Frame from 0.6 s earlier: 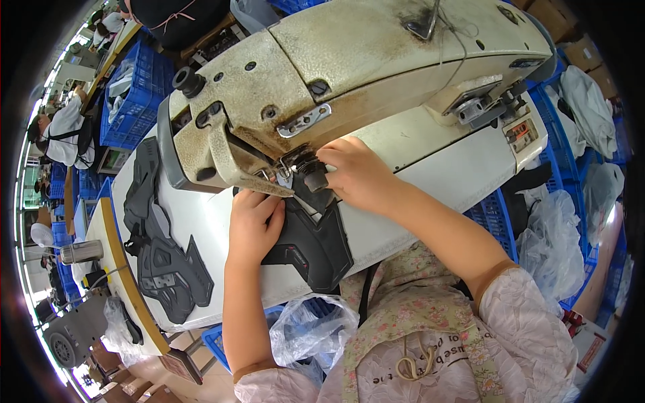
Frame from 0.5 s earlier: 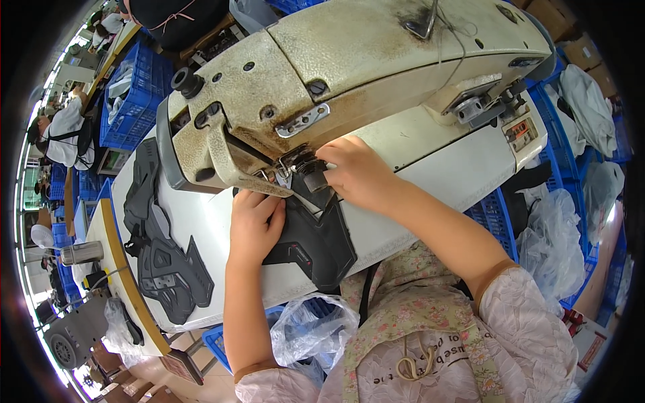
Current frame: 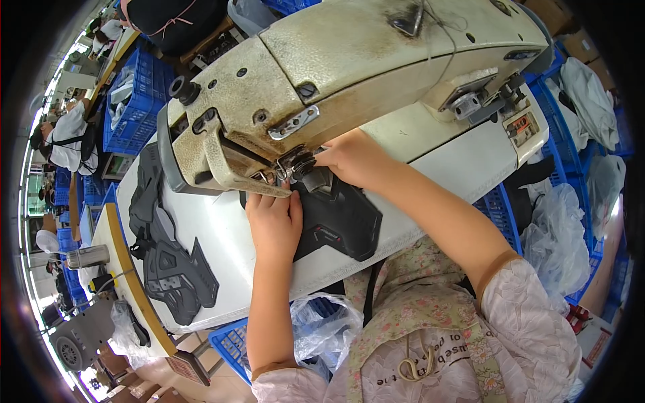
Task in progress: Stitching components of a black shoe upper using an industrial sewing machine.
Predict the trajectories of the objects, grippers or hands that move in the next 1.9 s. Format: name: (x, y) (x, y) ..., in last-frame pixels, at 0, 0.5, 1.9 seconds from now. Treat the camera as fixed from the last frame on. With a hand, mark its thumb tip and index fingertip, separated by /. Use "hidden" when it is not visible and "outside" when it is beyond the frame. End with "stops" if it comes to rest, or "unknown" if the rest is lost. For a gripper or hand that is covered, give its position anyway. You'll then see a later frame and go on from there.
black shoe upper: (328, 214) (327, 200) (308, 213)
left hand: (292, 195)/(288, 183) (293, 185)/(282, 172) (292, 193)/(276, 173)
right hand: (324, 164)/(308, 165) (324, 151)/(303, 152) (326, 181)/(315, 174)

